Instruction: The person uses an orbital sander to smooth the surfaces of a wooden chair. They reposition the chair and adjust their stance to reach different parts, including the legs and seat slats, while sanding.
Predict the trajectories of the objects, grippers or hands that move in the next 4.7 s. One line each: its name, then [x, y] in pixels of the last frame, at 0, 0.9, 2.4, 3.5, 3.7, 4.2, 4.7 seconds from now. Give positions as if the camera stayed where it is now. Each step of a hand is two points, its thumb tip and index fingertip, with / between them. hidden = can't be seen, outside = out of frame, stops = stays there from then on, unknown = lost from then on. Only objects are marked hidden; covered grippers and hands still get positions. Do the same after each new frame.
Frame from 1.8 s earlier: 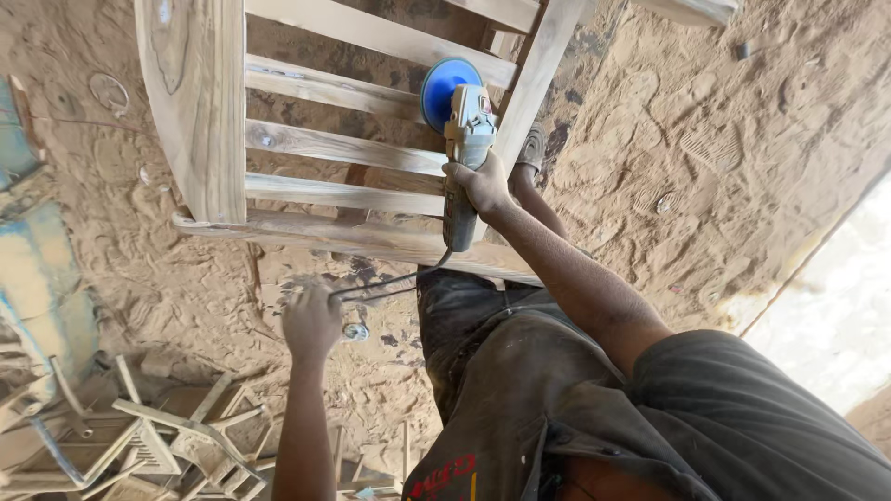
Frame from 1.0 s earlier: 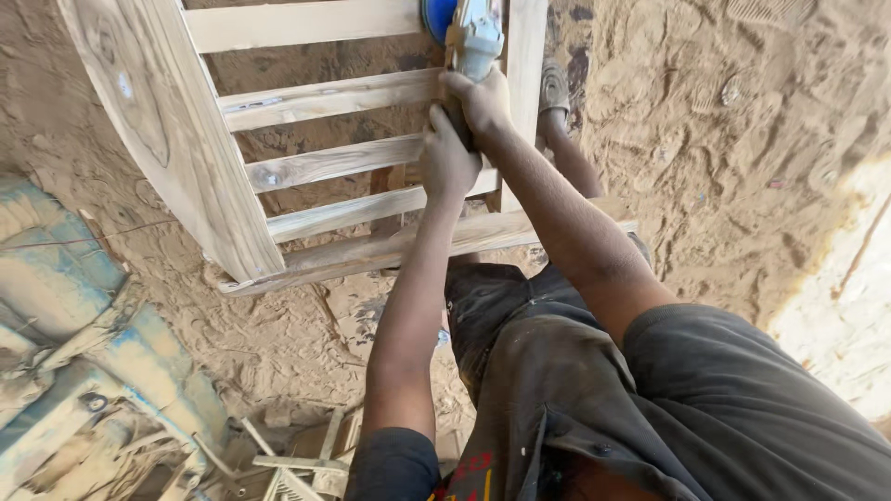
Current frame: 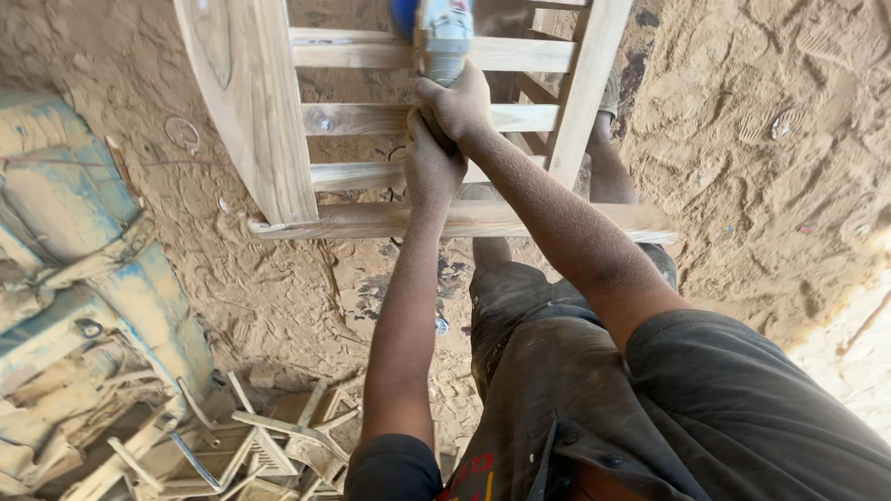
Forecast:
grey electric sander with blue disc: [440, 56] [356, 78] [366, 70] outside outside outside outside
left hand: [462, 140]/[419, 111] [409, 123]/[358, 111] [420, 136]/[357, 119] [409, 63]/[351, 39] [397, 60]/[346, 41] [397, 39]/[343, 14] [486, 95]/[451, 47]
right hand: [417, 83]/[432, 71] [327, 84]/[347, 73] [344, 94]/[366, 70] outside outside outside outside

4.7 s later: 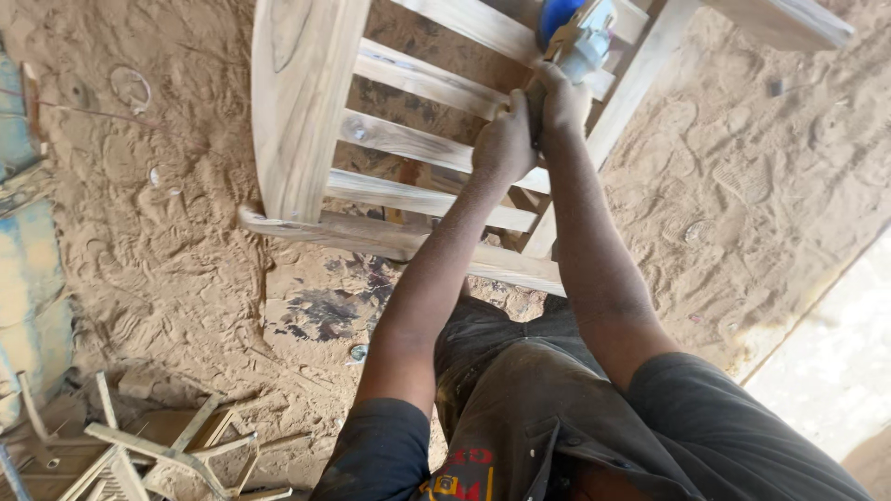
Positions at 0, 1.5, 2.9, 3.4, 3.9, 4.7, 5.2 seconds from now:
grey electric sander with blue disc: [568, 58] [463, 18] [552, 33] [631, 48] [598, 78] [615, 78] [529, 187]
black power cord: hidden hidden hidden hidden hidden [454, 254] [500, 328]
left hand: [533, 138]/[516, 93] [516, 87]/[468, 62] [567, 111]/[527, 75] [589, 124]/[574, 60] [557, 157]/[544, 104] [586, 151]/[566, 110] [462, 350]/[445, 313]
right hand: [543, 53]/[547, 56] [444, 37]/[462, 19] [534, 45]/[549, 37] [616, 35]/[615, 40] [580, 74]/[584, 77] [587, 81]/[587, 84] [521, 217]/[519, 196]

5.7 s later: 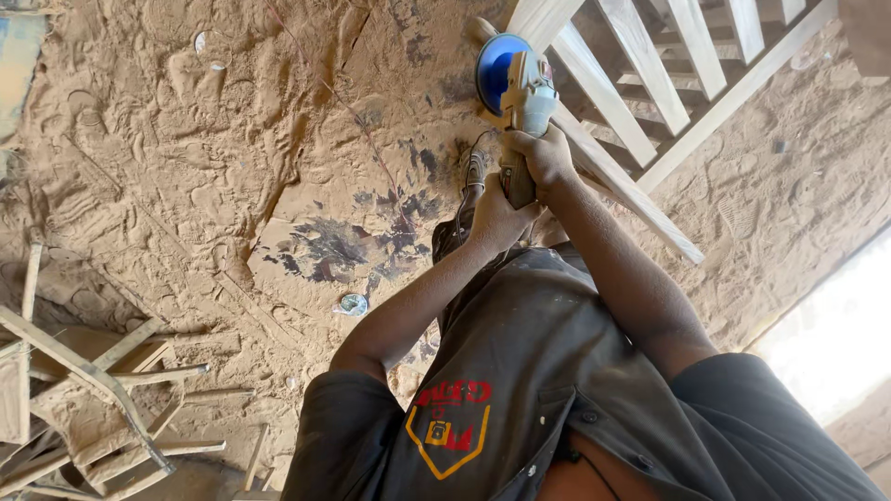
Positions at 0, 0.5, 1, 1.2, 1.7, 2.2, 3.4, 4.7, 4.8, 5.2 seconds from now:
grey electric sander with blue disc: [523, 114] [536, 119] [593, 154] [605, 165] [549, 111] [664, 239] [642, 249] [561, 191] [569, 200] [551, 195]
black power cord: [574, 236] [533, 236] stops
left hand: [543, 203]/[509, 185] [549, 211]/[514, 185] [599, 232]/[572, 217] [612, 245]/[582, 225] [570, 203]/[540, 186] [612, 300]/[601, 277] [502, 326]/[490, 312] [556, 260]/[538, 230] [545, 261]/[529, 229] [520, 253]/[507, 215]
right hand: [507, 136]/[512, 131] [521, 136]/[519, 139] [576, 159]/[573, 161] [589, 177]/[588, 170] [533, 134]/[534, 123] [655, 235]/[652, 236] [632, 243]/[639, 239] [544, 201]/[555, 196] [556, 206]/[551, 199] [543, 197]/[536, 189]

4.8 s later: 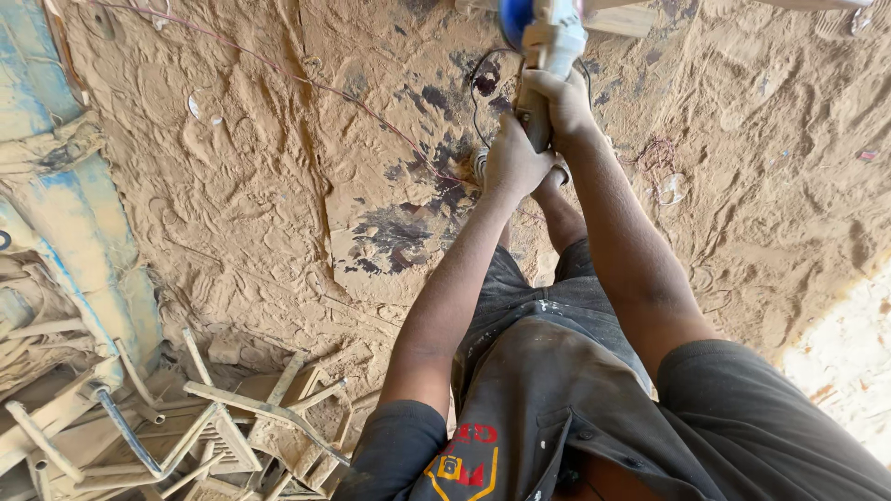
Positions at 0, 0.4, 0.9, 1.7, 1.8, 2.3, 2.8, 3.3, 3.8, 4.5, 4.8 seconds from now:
grey electric sander with blue disc: [546, 58] [517, 67] [509, 74] [479, 66] [485, 62] [533, 59] [498, 77] [560, 106] [510, 28] [523, 31] [536, 36]
left hand: [553, 154]/[517, 125] [515, 160]/[480, 122] [508, 167]/[491, 127] [512, 160]/[488, 123] [522, 154]/[504, 115] [533, 151]/[489, 107] [513, 165]/[478, 115] [587, 155]/[563, 149] [545, 58]/[517, 59] [549, 74]/[526, 67] [551, 84]/[532, 71]
right hand: [527, 76]/[526, 71] [502, 75]/[499, 70] [484, 96]/[501, 83] [462, 97]/[491, 78] [467, 89]/[498, 67] [521, 79]/[512, 68] [484, 114]/[497, 88] [552, 130]/[561, 117] [502, 50]/[509, 31] [512, 51]/[523, 35] [524, 52]/[533, 44]

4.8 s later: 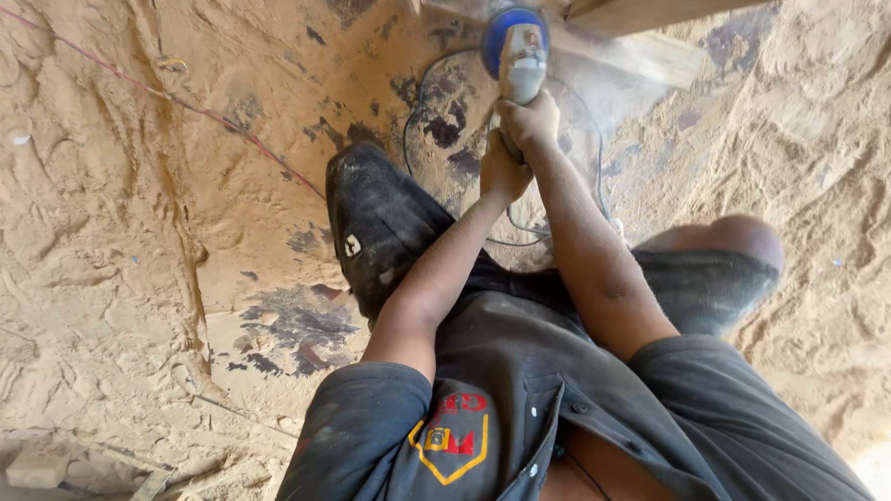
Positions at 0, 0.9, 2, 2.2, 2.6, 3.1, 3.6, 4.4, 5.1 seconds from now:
grey electric sander with blue disc: [519, 77] [515, 60] [537, 50] [550, 82] [593, 101] [564, 94] [603, 114] [607, 120] [634, 120]
left hand: [537, 156]/[508, 131] [532, 136]/[501, 118] [545, 122]/[514, 100] [574, 152]/[536, 133] [621, 170]/[577, 149] [600, 157]/[570, 138] [610, 185]/[579, 160] [588, 192]/[571, 167] [619, 183]/[592, 162]
right hand: [497, 99]/[514, 89] [488, 74]/[509, 64] [512, 64]/[527, 60] [528, 106]/[542, 93] [575, 127]/[593, 115] [556, 124]/[563, 111] [581, 132]/[595, 127] [585, 137]/[589, 134] [606, 135]/[616, 130]

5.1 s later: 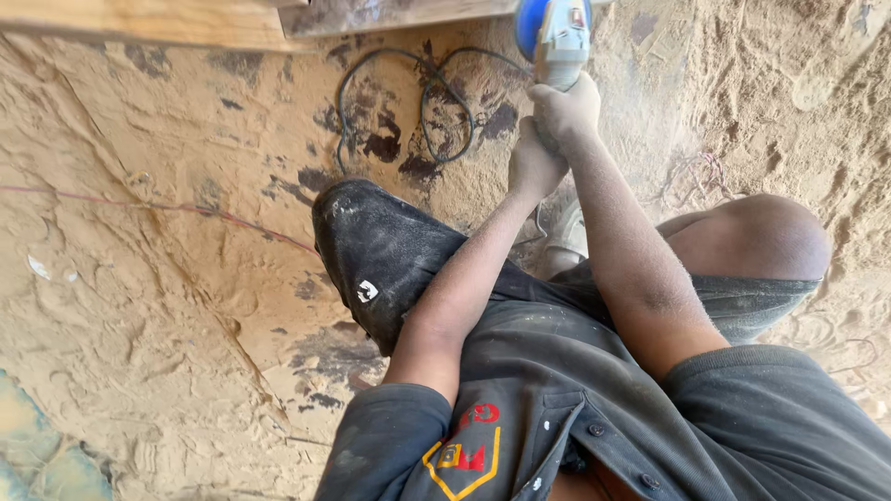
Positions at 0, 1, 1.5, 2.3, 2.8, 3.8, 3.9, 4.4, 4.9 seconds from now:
grey electric sander with blue disc: [560, 58] [612, 36] [598, 39] [547, 59] outside hidden hidden hidden hidden
black power cord: [425, 100] [425, 100] [425, 100] [425, 100] [519, 199] outside outside hidden hidden
left hand: [569, 135]/[535, 121] [587, 127]/[567, 95] [581, 126]/[554, 92] [527, 155]/[496, 102] [424, 278]/[424, 263] outside/[846, 396] outside unknown
right hand: [532, 89]/[545, 77] [580, 49]/[584, 51] [568, 60]/[574, 62] [510, 80]/[513, 75] outside unknown

